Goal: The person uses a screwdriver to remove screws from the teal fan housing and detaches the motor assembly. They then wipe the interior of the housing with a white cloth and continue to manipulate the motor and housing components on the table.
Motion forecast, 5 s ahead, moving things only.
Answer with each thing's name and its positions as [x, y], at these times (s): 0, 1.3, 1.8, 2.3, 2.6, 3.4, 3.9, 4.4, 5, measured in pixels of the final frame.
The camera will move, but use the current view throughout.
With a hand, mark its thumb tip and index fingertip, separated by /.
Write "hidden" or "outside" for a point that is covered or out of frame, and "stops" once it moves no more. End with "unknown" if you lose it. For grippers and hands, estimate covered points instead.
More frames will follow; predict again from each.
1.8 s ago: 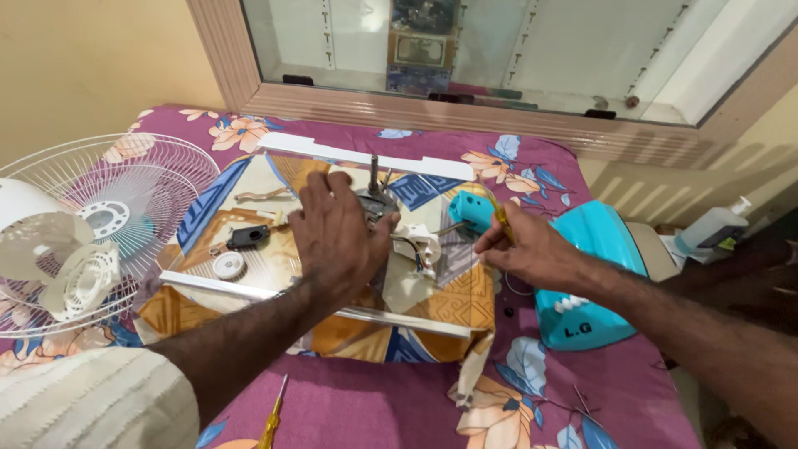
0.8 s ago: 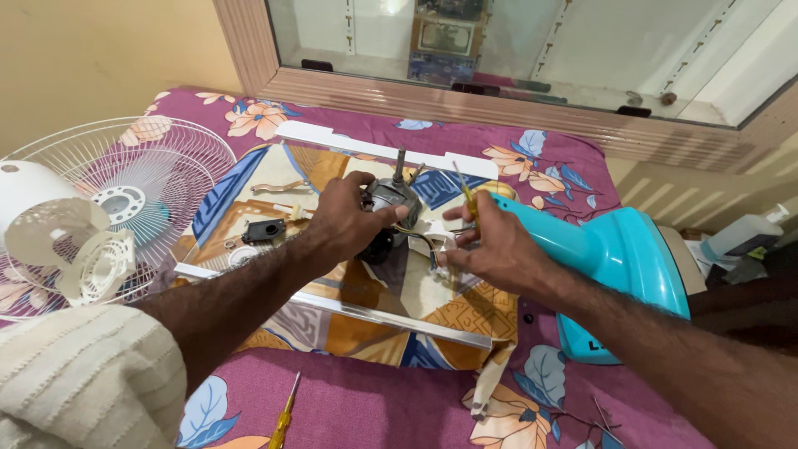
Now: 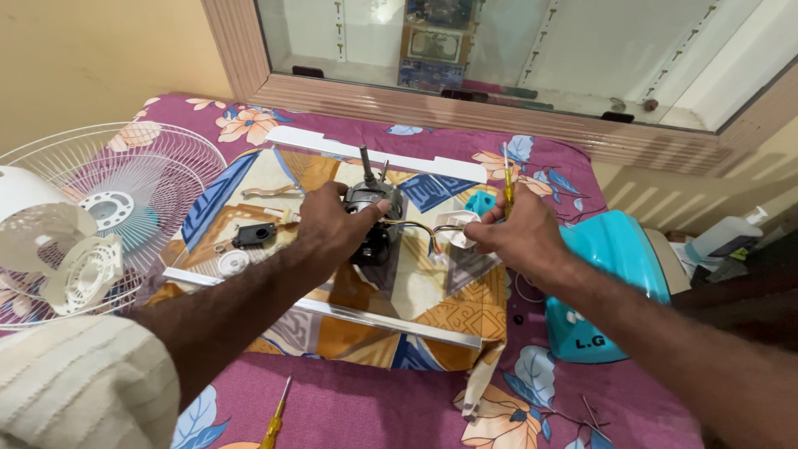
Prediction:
teal fan base housing: [596, 268] [581, 274] [589, 277] [597, 283] [596, 290] [594, 306] [590, 300] [578, 316] [572, 324]
white plastic neck bracket: [459, 229] [460, 241] [464, 242] [468, 222] [464, 223] [456, 222] [459, 209] [459, 197] [457, 216]
yellow screwdriver: [509, 190] [531, 184] [519, 204] [525, 211] [522, 215] [504, 217] [518, 205] [521, 207] [521, 219]
left hand: [386, 205]/[353, 202] [441, 226]/[435, 207] [460, 275]/[445, 232] [454, 255]/[448, 205] [451, 255]/[445, 200] [450, 250]/[445, 203] [472, 227]/[444, 218] [453, 164]/[441, 225] [457, 182]/[439, 234]
right hand: [469, 227]/[496, 212] [512, 234]/[515, 194] [513, 257]/[526, 212] [522, 265]/[533, 222] [520, 274]/[532, 230] [511, 274]/[501, 225] [524, 262]/[504, 232] [509, 268]/[507, 224] [508, 278]/[520, 236]

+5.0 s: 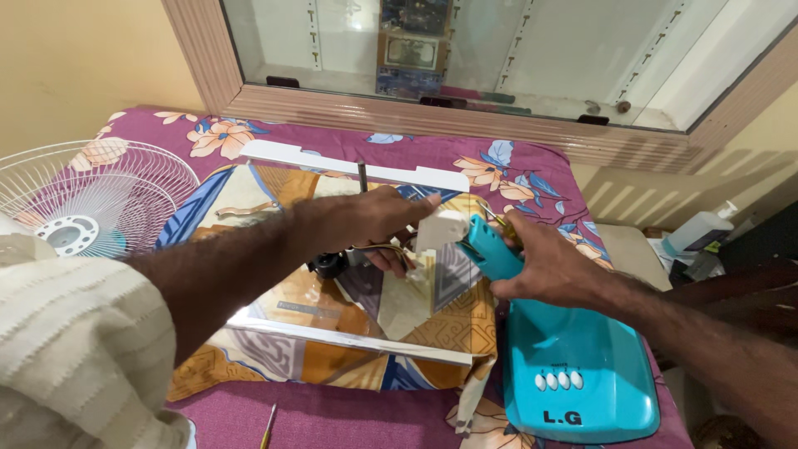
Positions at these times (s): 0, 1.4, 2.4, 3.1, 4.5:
white plastic neck bracket: [440, 229] [415, 225] [441, 226] [436, 225] [441, 234]
yellow screwdriver: [505, 228] [507, 221] [496, 218] [488, 220] [496, 226]
left hand: [439, 194]/[423, 246] [400, 240]/[414, 212] [427, 249]/[458, 207] [415, 252]/[440, 198] [435, 270]/[438, 209]
right hand: [494, 288]/[504, 245] [496, 284]/[511, 238] [467, 266]/[495, 232] [464, 259]/[491, 236] [485, 286]/[497, 236]

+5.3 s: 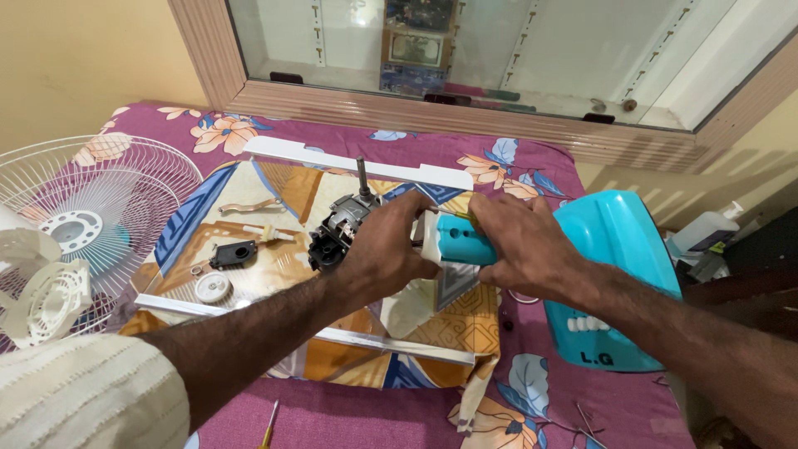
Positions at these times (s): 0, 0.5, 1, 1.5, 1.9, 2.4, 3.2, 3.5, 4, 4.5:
grey metal fan motor: [344, 223] [344, 223] [344, 223] [344, 223] [344, 223] [344, 223] [373, 226] [366, 231] [361, 223] [361, 223]
teal fan base housing: [596, 256] [592, 260] [581, 304] [571, 303] [561, 303] [560, 297] [556, 298] [552, 296] [548, 289] [548, 289]
yellow screwdriver: [474, 213] [457, 205] [460, 210] [462, 216] [465, 220] [473, 223] [475, 215] [471, 203] [481, 189] [499, 194]
left hand: [441, 275]/[432, 215] [449, 267]/[433, 216] [443, 267]/[435, 224] [444, 268]/[426, 218] [451, 267]/[429, 215] [422, 283]/[428, 207] [369, 212]/[385, 187] [345, 225]/[360, 202] [325, 237]/[342, 219] [326, 268]/[336, 255]
right hand: [480, 280]/[480, 230] [474, 275]/[471, 227] [472, 282]/[473, 231] [471, 279]/[468, 232] [466, 275]/[474, 231] [471, 274]/[479, 231] [470, 271]/[480, 224] [470, 269]/[481, 219] [484, 240]/[485, 205] [471, 217]/[494, 212]

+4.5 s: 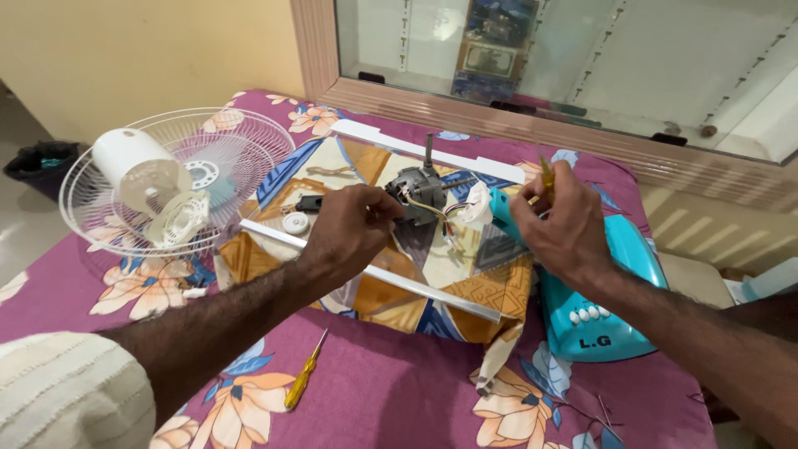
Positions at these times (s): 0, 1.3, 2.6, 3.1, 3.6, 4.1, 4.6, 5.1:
yellow screwdriver: [546, 178] [360, 201] [390, 211] [371, 214] [335, 221] [228, 233] [212, 268] [217, 279]
left hand: [387, 221]/[397, 213] [292, 209]/[299, 200] [284, 180]/[286, 193] [274, 215]/[279, 206] [240, 233]/[238, 222] [166, 259]/[171, 243] [188, 295]/[198, 278] [193, 304]/[200, 296]
right hand: [517, 197]/[540, 195] [354, 214]/[362, 226] [378, 225]/[387, 223] [362, 226]/[371, 224] [327, 232]/[336, 228] [223, 245]/[230, 243] [206, 282]/[215, 280] [219, 294]/[226, 294]

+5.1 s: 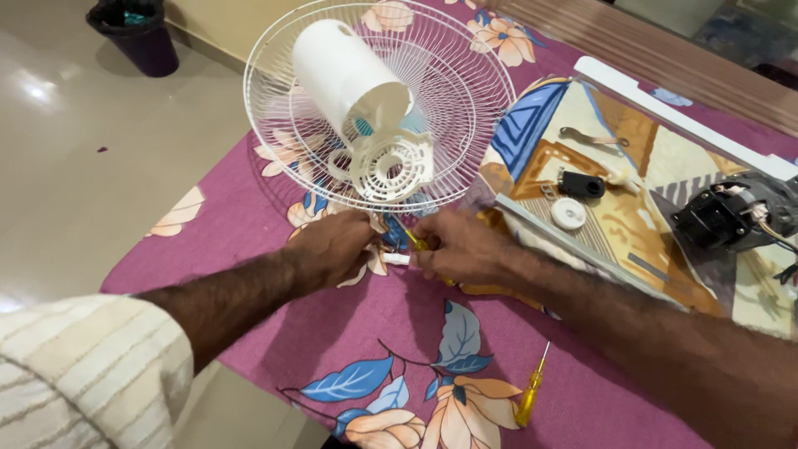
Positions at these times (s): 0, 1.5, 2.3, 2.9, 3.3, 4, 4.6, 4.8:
yellow screwdriver: [418, 242] [630, 257] [621, 232] [634, 240] stops
white knob with bolt: [395, 258] [395, 258] [395, 258] [397, 251] [409, 259] [753, 221] outside outside
left hand: [367, 255]/[373, 246] [585, 249]/[581, 231] [471, 180]/[466, 171] [389, 261]/[383, 249] [409, 268]/[397, 254] [723, 238]/[730, 200] outside outside
right hand: [417, 259]/[417, 257] [621, 270]/[625, 247] [609, 236]/[632, 217] [440, 274]/[435, 266] [476, 277]/[468, 268] [720, 226]/[695, 209] outside outside

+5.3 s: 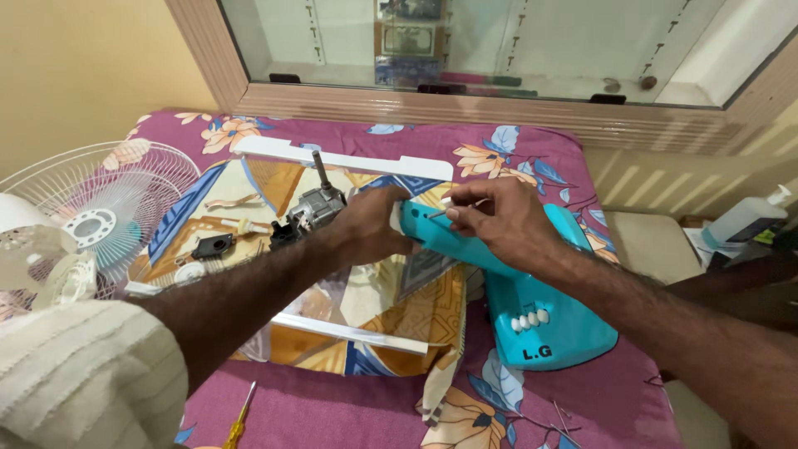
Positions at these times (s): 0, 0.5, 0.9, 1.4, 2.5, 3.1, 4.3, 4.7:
teal fan base housing: [530, 277] [536, 279] [537, 280] [538, 281] [539, 286] [542, 288] [546, 294] [553, 302]
white plastic neck bracket: [398, 217] [396, 213] [398, 218] [400, 221] [398, 226] [400, 223] [405, 227] [410, 228]
white knob with bolt: [446, 203] [427, 204] [422, 205] [434, 223] [430, 224] [434, 220] stops
left hand: [414, 252]/[406, 197] [420, 248]/[417, 201] [419, 253]/[417, 205] [421, 256]/[420, 214] [420, 259]/[416, 212] [422, 256]/[417, 208] [427, 259]/[417, 215] [432, 267]/[431, 226]
right hand: [451, 212]/[446, 198] [435, 215]/[426, 200] [424, 202]/[430, 214] [432, 205]/[452, 228] [429, 231]/[459, 245] [440, 251]/[470, 238] [433, 209]/[442, 226] [441, 209]/[453, 212]

